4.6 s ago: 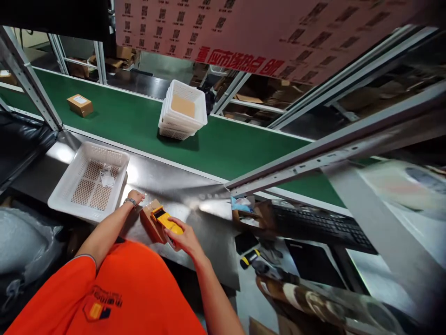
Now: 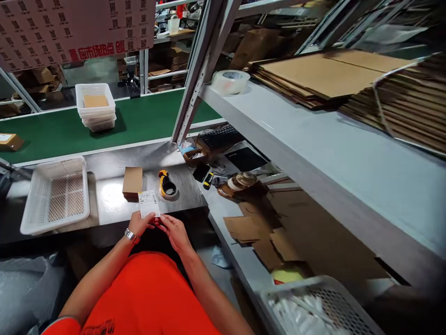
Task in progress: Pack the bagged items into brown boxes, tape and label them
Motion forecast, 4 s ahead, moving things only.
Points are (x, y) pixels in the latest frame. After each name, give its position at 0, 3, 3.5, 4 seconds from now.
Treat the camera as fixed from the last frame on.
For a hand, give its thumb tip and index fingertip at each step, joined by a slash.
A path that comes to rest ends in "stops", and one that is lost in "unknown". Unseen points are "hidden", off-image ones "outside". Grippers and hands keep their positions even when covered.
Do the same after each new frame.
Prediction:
white shipping label: (148, 204) (152, 188) (142, 183) (135, 180)
left hand: (156, 213)/(155, 212) (142, 208)/(145, 212) unknown
right hand: (161, 215)/(157, 216) (149, 199)/(151, 203) unknown

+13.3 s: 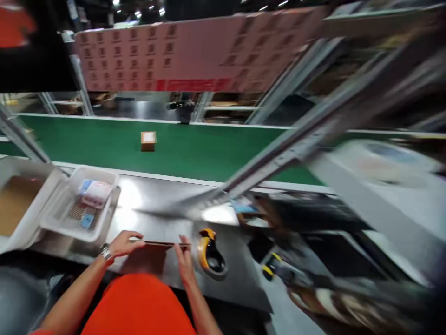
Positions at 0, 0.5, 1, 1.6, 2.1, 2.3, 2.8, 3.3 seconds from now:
yellow tape dispenser: (210, 253) (210, 253) (210, 253) (210, 253) (210, 253) (204, 248) (197, 237) (169, 238)
brown folding cardboard box: (152, 255) (149, 233) (146, 237) (149, 230) (151, 233) (158, 238) (163, 244) (156, 244)
right hand: (172, 242)/(176, 234) (153, 248)/(160, 229) (154, 235)/(162, 229) (172, 223)/(161, 227) (184, 239)/(193, 233) (188, 248)/(205, 244) (201, 235)/(200, 228) (178, 233)/(174, 232)

